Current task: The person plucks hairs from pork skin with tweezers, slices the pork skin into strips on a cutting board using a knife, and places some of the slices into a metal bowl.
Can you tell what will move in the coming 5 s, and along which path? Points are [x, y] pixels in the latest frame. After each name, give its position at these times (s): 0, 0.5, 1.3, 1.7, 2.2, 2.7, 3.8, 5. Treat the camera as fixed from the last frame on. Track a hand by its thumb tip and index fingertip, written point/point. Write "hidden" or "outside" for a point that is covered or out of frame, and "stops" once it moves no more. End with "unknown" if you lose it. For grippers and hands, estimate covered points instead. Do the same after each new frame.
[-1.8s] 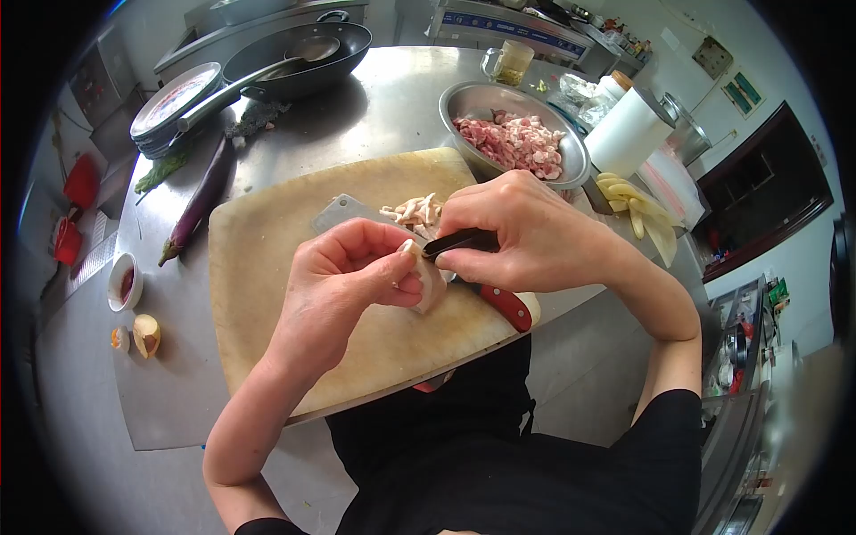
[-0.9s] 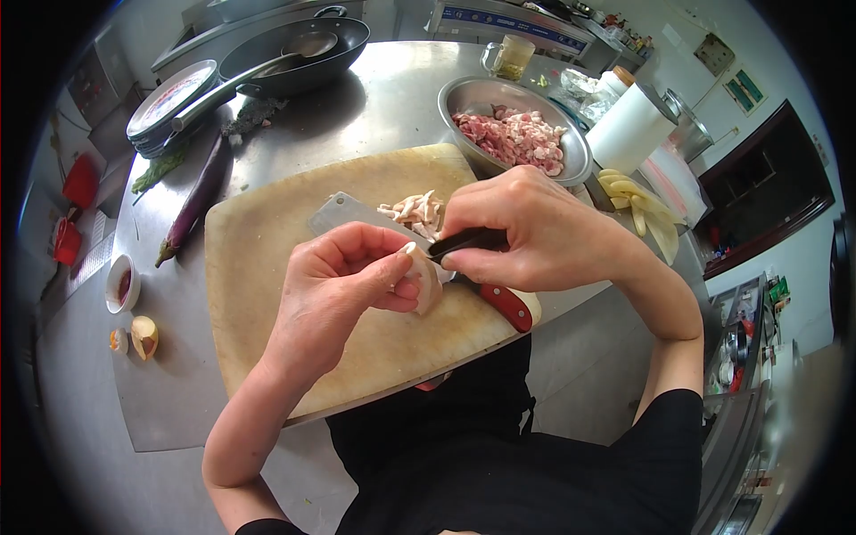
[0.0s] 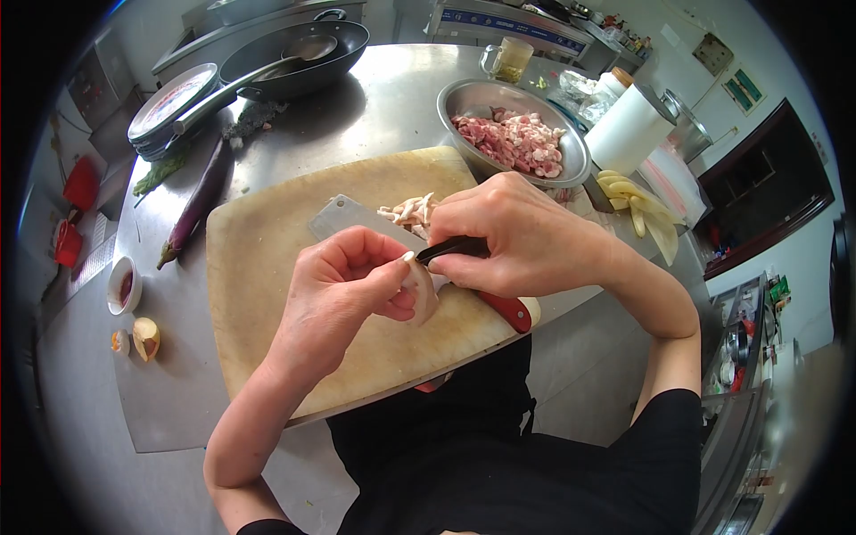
black tweezers: [456, 246] [460, 247] [456, 249] [464, 247] [453, 244] [460, 238] [437, 273] [464, 276]
pale piece of pork skin: [421, 289] [422, 289] [421, 288] [419, 285] [419, 286] [422, 285] [417, 311] [418, 303]
left hand: [405, 259]/[408, 261] [402, 257]/[404, 261] [403, 260]/[404, 263] [400, 258]/[402, 261] [399, 260]/[401, 261] [397, 250]/[398, 256] [407, 278]/[407, 281] [406, 274]/[405, 278]
right hand: [448, 269]/[454, 250] [455, 266]/[457, 246] [452, 270]/[454, 250] [453, 273]/[457, 255] [444, 270]/[450, 251] [451, 258]/[455, 235] [448, 264]/[455, 258] [465, 284]/[479, 267]

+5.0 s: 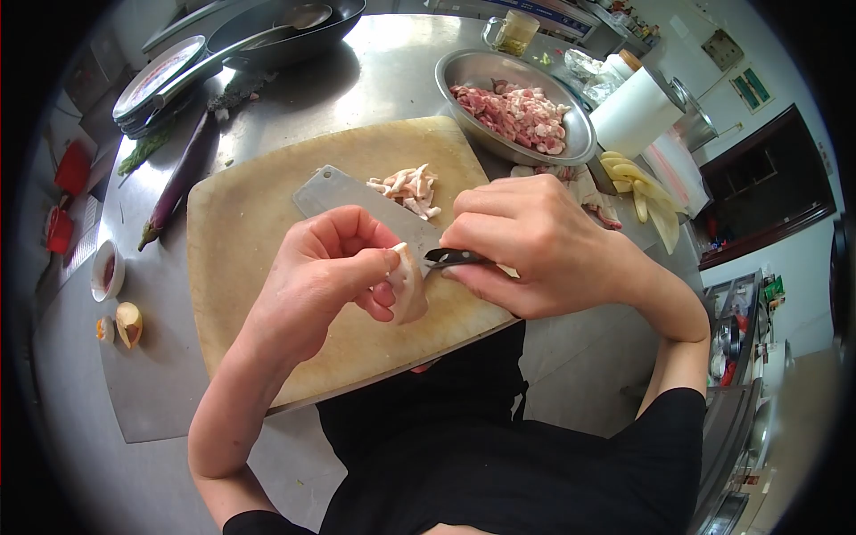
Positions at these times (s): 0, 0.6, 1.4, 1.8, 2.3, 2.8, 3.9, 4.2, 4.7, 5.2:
black tweezers: [460, 257] [461, 274] [483, 256] [464, 247] [472, 251] [460, 274] [470, 264] [463, 268] stops
right hand: [461, 265]/[477, 247] [446, 293]/[455, 274] [463, 282]/[473, 265] [451, 271]/[456, 249] [455, 270]/[465, 247] [453, 289]/[469, 268] [460, 284]/[472, 263] [452, 288]/[461, 268] [449, 282]/[455, 262] [451, 284]/[457, 258]

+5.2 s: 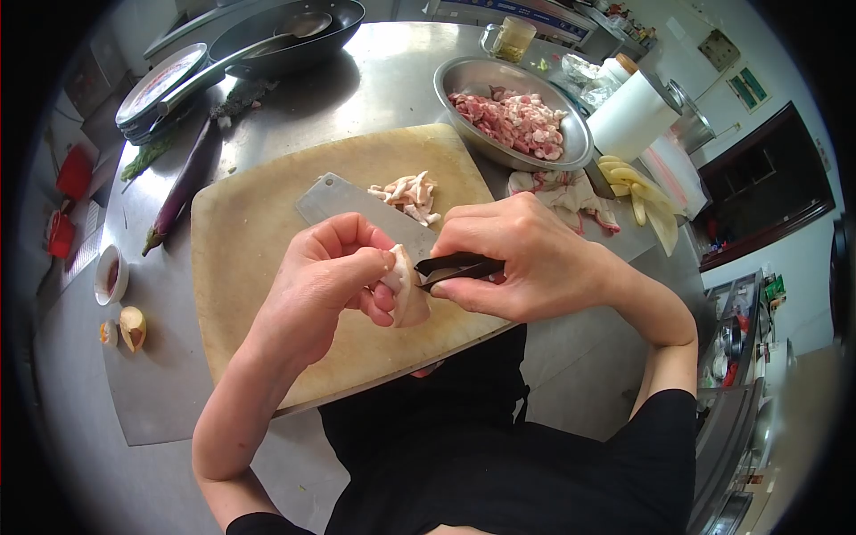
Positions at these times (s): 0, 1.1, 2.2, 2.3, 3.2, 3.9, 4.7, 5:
black tweezers: [461, 266] [460, 250] [459, 256] [460, 260] [470, 264] [469, 259] [484, 239] [579, 202]
pale piece of pork skin: [408, 288] [400, 272] [415, 280] [415, 280] [418, 289] [425, 278] [415, 267] [402, 245]
left hand: [389, 257]/[390, 257] [374, 236]/[376, 238] [396, 256]/[395, 254] [397, 256]/[396, 254] [401, 263]/[394, 265] [418, 272]/[415, 254] [395, 260]/[396, 252] [353, 235]/[365, 219]
right hand: [450, 288]/[456, 263] [446, 272]/[452, 251] [448, 274]/[459, 258] [448, 280]/[458, 263] [452, 294]/[458, 280] [458, 277]/[458, 256] [463, 264]/[462, 245] [574, 214]/[579, 197]

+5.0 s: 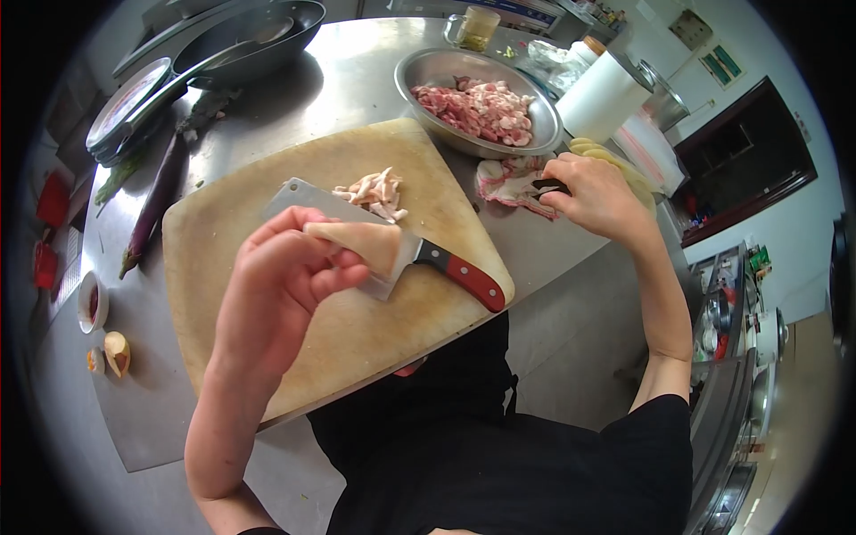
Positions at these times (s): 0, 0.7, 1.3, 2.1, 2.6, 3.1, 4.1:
black tweezers: [551, 186] [552, 231] [544, 321] [542, 294] [535, 319] [527, 330] [517, 323]
pale piece of pork skin: [365, 245] [284, 248] [278, 242] stops
left hand: [314, 240]/[326, 221] [279, 234]/[278, 203] [507, 333]/[509, 303] [490, 300]/[489, 275] [486, 312]/[494, 292] [486, 327]/[494, 311] [493, 306]/[489, 297]
right hand: [546, 199]/[550, 181] [547, 235]/[554, 209] [522, 320]/[545, 285] [530, 318]/[511, 289] [532, 343]/[509, 313] [534, 343]/[501, 322] [503, 339]/[500, 282]

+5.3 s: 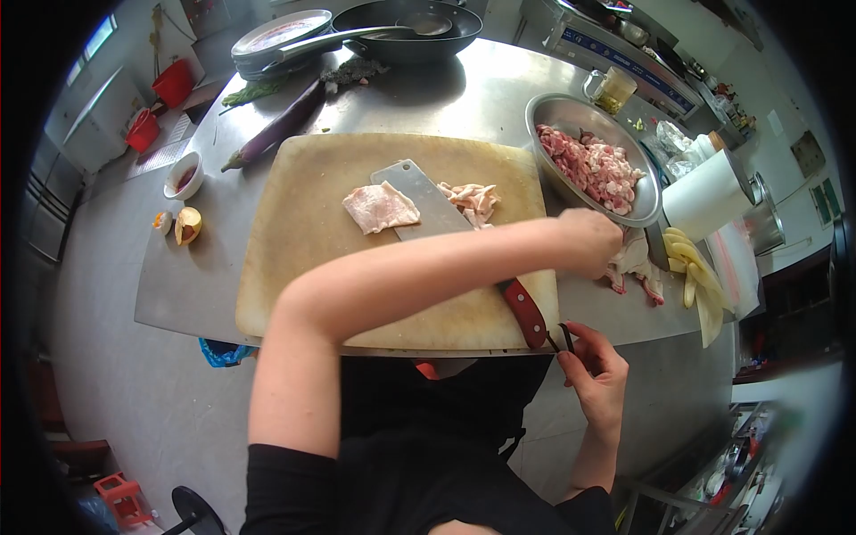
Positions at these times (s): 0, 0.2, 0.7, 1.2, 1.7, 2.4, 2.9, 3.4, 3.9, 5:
black tweezers: [563, 340] [570, 350] [595, 319] [567, 145] [472, 69] [409, 116] [406, 118] [417, 104] [413, 112] [425, 105]
pale piece of pork skin: [380, 207] [380, 207] [385, 210] [377, 159] [392, 145] [398, 196] [397, 196] [389, 168] [393, 178] [390, 179]
left hand: [587, 257]/[595, 251] [521, 217]/[540, 192] [373, 230]/[385, 188] [356, 142]/[385, 154] [376, 106]/[403, 104] [363, 124]/[411, 159] [382, 141]/[414, 153] [356, 171]/[392, 136] [366, 176]/[404, 141] [343, 130]/[387, 145]
right hand: [558, 357]/[568, 325] [570, 358]/[572, 327] [613, 311]/[582, 305] [577, 149]/[559, 147] [427, 94]/[441, 77] [379, 144]/[382, 127] [383, 128]/[378, 133] [412, 129]/[394, 113] [388, 146]/[390, 120] [397, 121]/[402, 113]

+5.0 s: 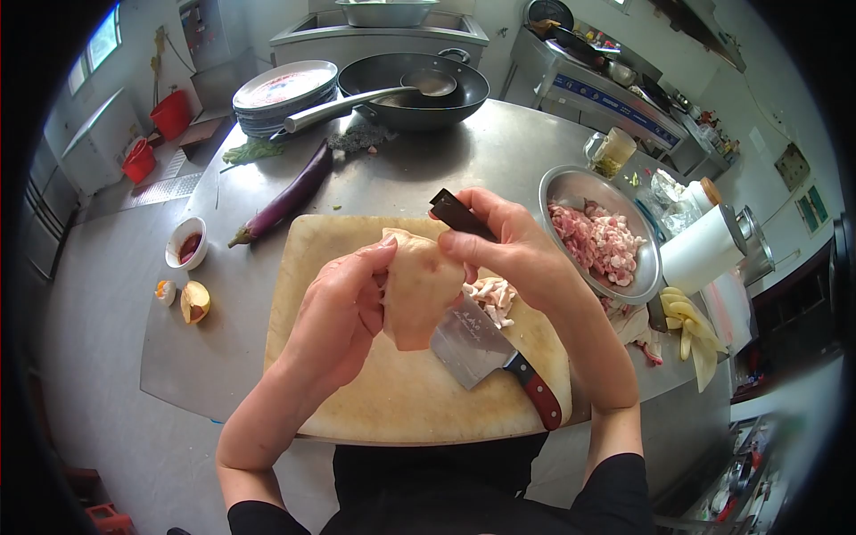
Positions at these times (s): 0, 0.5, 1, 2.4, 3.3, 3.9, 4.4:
black tweezers: [461, 218] [458, 224] [462, 223] [443, 227] [468, 206] [457, 217] [458, 224]
pale piece of pork skin: [420, 288] [422, 288] [418, 278] [400, 260] [434, 296] [439, 300] [441, 305]
left hand: [377, 243]/[417, 252] [386, 249]/[425, 254] [398, 281]/[426, 245] [370, 268]/[399, 224] [419, 304]/[449, 264] [436, 283]/[453, 280] [431, 290]/[448, 287]
right hand: [436, 241]/[434, 220] [434, 253]/[431, 225] [442, 258]/[437, 221] [401, 276]/[432, 203] [430, 245]/[452, 200] [423, 252]/[435, 212] [436, 245]/[442, 214]

